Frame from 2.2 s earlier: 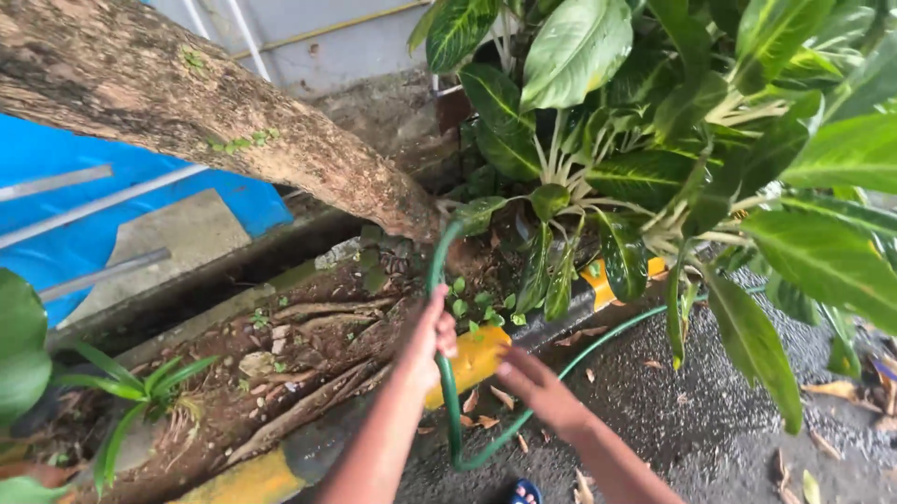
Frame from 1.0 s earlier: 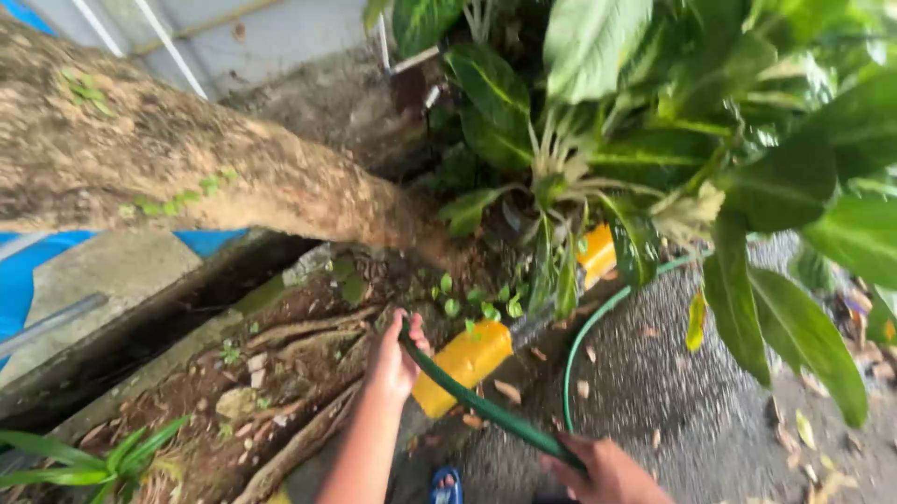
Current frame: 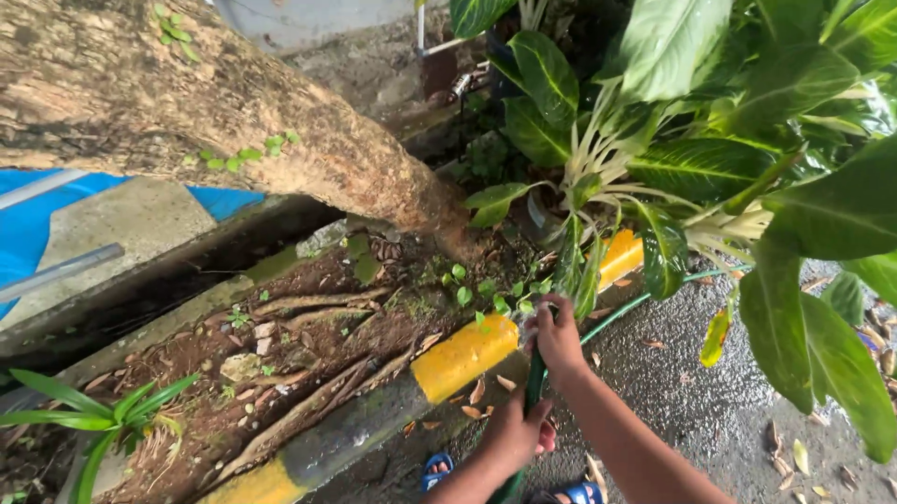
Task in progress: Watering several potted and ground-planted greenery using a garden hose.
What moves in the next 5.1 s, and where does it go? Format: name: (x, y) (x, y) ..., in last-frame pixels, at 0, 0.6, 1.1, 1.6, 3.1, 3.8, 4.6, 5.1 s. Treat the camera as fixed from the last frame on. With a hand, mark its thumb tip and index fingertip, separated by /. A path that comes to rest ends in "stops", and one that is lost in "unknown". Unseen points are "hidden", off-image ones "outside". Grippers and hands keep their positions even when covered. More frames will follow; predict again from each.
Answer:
green garden hose: (535, 381) (560, 435) (597, 471) (537, 462) (520, 449) (515, 456) (511, 453) (515, 459)
left hand: (548, 406)/(545, 410) (517, 432)/(522, 420) (491, 477)/(462, 493) (420, 375)/(402, 410) (378, 352)/(399, 396) (393, 387)/(411, 430) (373, 401)/(410, 429) (384, 403)/(417, 436)
right hand: (538, 311)/(540, 299) (543, 300)/(535, 301) (625, 302)/(611, 305) (625, 342)/(613, 338) (574, 329)/(562, 328) (556, 316)/(545, 318) (543, 308)/(532, 306) (546, 310)/(536, 311)

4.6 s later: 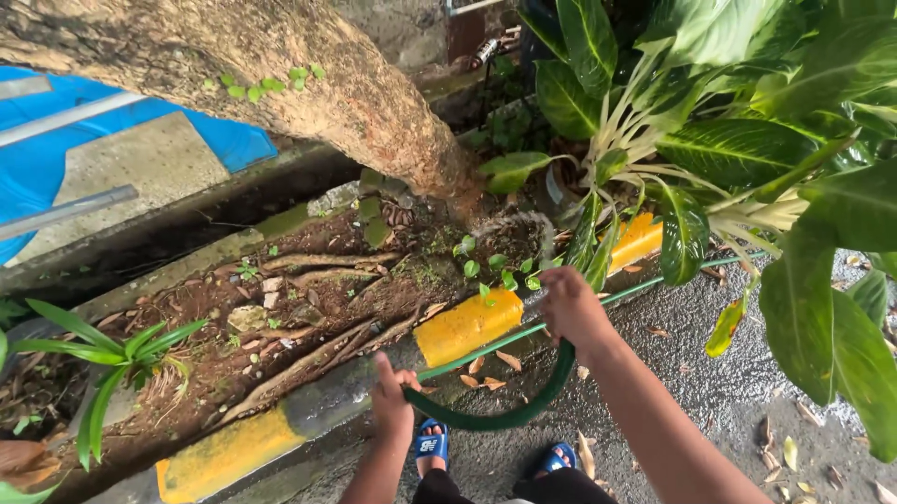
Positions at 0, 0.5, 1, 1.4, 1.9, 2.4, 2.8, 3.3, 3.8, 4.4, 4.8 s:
green garden hose: (507, 419) (511, 425) (513, 416) (518, 404) (524, 386) (476, 403) (504, 405) (542, 392) (549, 356) (531, 364) (512, 363)
left hand: (375, 360)/(409, 389) (385, 362)/(415, 397) (390, 357)/(421, 391) (389, 362)/(405, 364) (396, 373)/(408, 370) (358, 359)/(397, 382) (373, 347)/(407, 376) (409, 333)/(433, 369) (402, 318)/(443, 348) (375, 348)/(423, 362) (346, 333)/(395, 352)
right hand: (553, 281)/(542, 278) (556, 283)/(545, 283) (548, 270)/(538, 273) (545, 261)/(535, 261) (502, 260)/(497, 256) (479, 255)/(472, 250) (559, 284)/(553, 294) (608, 269)/(595, 272) (566, 253)/(559, 260) (526, 275)/(516, 284) (512, 274)/(512, 280)

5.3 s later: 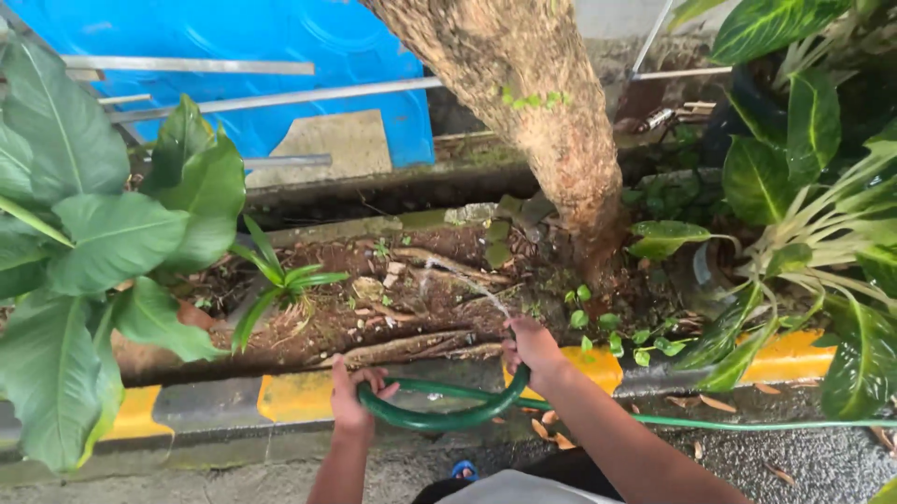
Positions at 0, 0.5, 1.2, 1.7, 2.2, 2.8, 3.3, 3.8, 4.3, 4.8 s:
green garden hose: (448, 421) (454, 446) (452, 462) (509, 441) (493, 463) (391, 402) (322, 355) (430, 363) (457, 354) (421, 369)
left hand: (331, 359)/(370, 388) (354, 368)/(386, 403) (353, 386)/(387, 419) (383, 369)/(422, 398) (374, 409)/(409, 409) (268, 370)/(318, 346) (285, 366)/(289, 342) (283, 375)/(295, 356) (285, 409)/(298, 393) (261, 348)/(278, 335)
right hand: (509, 318)/(503, 322) (508, 326)/(498, 330) (492, 343)/(484, 346) (542, 339)/(534, 343) (498, 335)/(487, 335) (294, 377)/(292, 367) (314, 364)/(316, 356) (347, 350)/(349, 345) (370, 334)/(370, 328) (327, 334)/(329, 327)

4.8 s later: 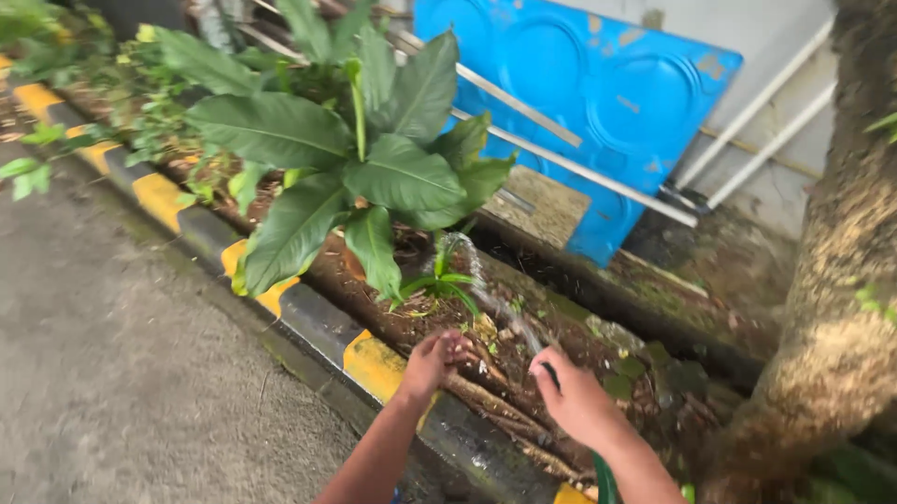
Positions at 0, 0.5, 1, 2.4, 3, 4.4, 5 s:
green garden hose: (604, 479) (535, 476) (528, 482) (490, 339) (496, 333) (457, 286) (521, 316)
left hand: (445, 337)/(459, 337) (378, 322)/(392, 320) (375, 340)/(390, 341) (430, 338)/(456, 354) (398, 319)/(422, 331) (390, 289)/(412, 299) (386, 291)/(409, 299)
right hand: (535, 377)/(535, 370) (489, 375)/(492, 370) (484, 377)/(488, 373) (480, 345)/(480, 339) (437, 243)/(437, 241) (401, 193)/(404, 192) (473, 219)/(473, 219)

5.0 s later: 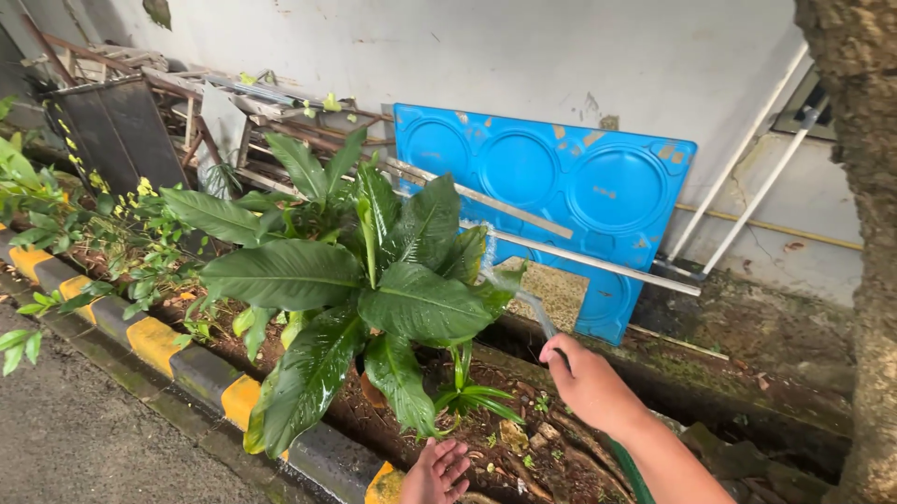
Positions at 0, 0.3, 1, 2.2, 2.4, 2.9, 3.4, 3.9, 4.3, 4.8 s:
green garden hose: (629, 470) (632, 490) outside outside outside outside (523, 499) outside outside outside
left hand: (430, 441)/(454, 443) (443, 437)/(471, 441) (425, 453)/(449, 447) (452, 444)/(463, 436) (452, 454)/(463, 444) (448, 433)/(459, 429) (447, 442)/(455, 436) (455, 432)/(462, 422) (444, 450)/(448, 440) (434, 467)/(431, 452)
right hand: (543, 362)/(540, 360) (539, 384)/(537, 387) (389, 430)/(390, 430) outside outside outside (513, 500)/(512, 501) (522, 497)/(521, 503) outside outside

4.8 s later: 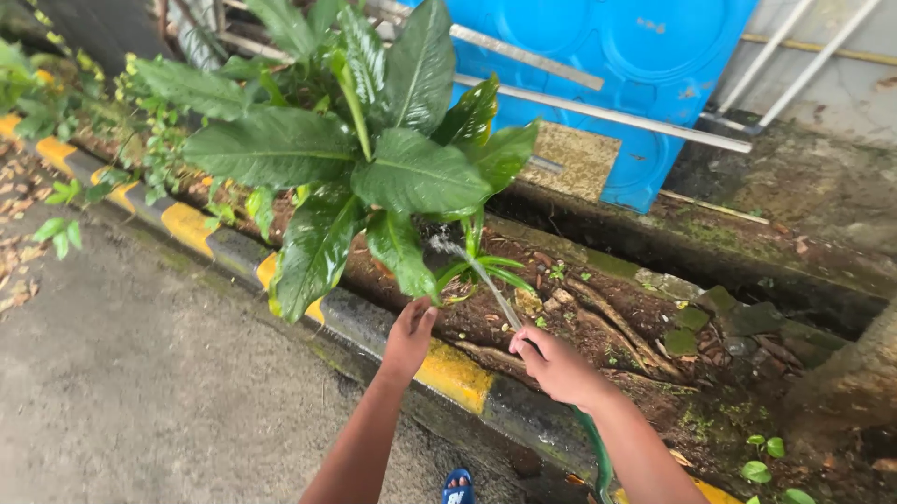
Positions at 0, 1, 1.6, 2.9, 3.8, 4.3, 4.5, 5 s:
green garden hose: (600, 451) (615, 436) (641, 409) hidden (569, 437) stops
left hand: (432, 310)/(431, 299) (434, 330)/(434, 321) (465, 328)/(466, 322) (457, 310)/(464, 305) (458, 311)/(466, 303) (460, 303)/(469, 295) (459, 302)/(462, 294) (457, 304)/(459, 298)
right hand: (517, 350)/(513, 355) (546, 359)/(540, 365) (569, 353)/(567, 361) (524, 358)/(525, 360) (495, 359)/(494, 359) (487, 358)/(485, 359) stops

